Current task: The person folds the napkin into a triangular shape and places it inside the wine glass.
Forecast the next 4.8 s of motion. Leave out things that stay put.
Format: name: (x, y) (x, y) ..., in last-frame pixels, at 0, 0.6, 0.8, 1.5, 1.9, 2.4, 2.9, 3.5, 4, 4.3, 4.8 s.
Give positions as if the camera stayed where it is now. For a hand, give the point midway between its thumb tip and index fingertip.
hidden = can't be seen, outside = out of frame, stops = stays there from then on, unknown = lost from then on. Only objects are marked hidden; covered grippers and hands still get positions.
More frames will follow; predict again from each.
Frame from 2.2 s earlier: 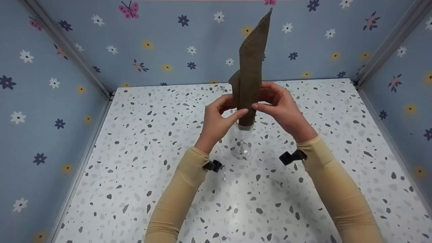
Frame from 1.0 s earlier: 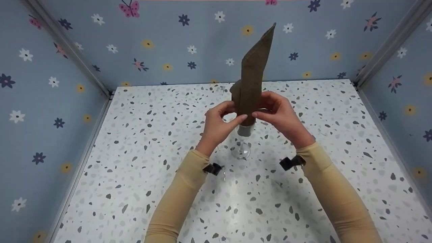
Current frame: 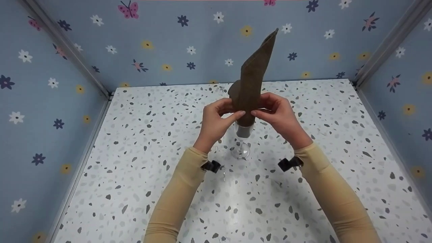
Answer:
brown cloth napkin: (250, 88) (249, 92) (249, 92) (247, 90) (247, 90) (249, 93) (260, 115) (261, 117) (259, 131) (255, 134) (249, 134)
right hand: (247, 103) (246, 107) (247, 106) (250, 95) (246, 99) (246, 104) (252, 111) (253, 112) (249, 113) (249, 116) (249, 128)

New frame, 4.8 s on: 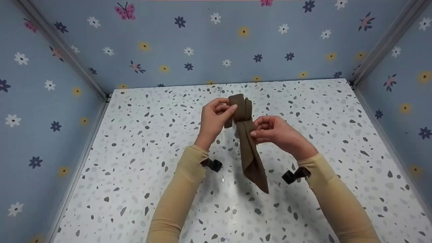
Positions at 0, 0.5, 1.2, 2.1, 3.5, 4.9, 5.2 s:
brown cloth napkin: (247, 135) (247, 134) (244, 133) (246, 134) (245, 115) (244, 107) (244, 107)
clear wine glass: (237, 136) (237, 136) (237, 136) (237, 136) (240, 134) (242, 126) (243, 126)
left hand: (229, 102) (229, 99) (229, 102) (225, 114) (232, 119) (226, 112) (223, 104)
right hand: (247, 129) (246, 121) (246, 126) (247, 120) (246, 113) (247, 101) (254, 102)

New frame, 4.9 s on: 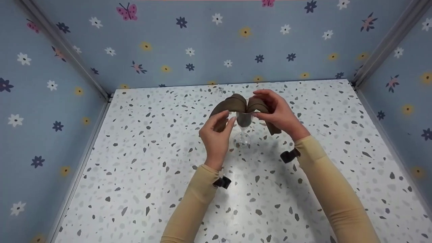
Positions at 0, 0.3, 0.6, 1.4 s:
right hand: (249, 101) (255, 103) (259, 107) (259, 107)

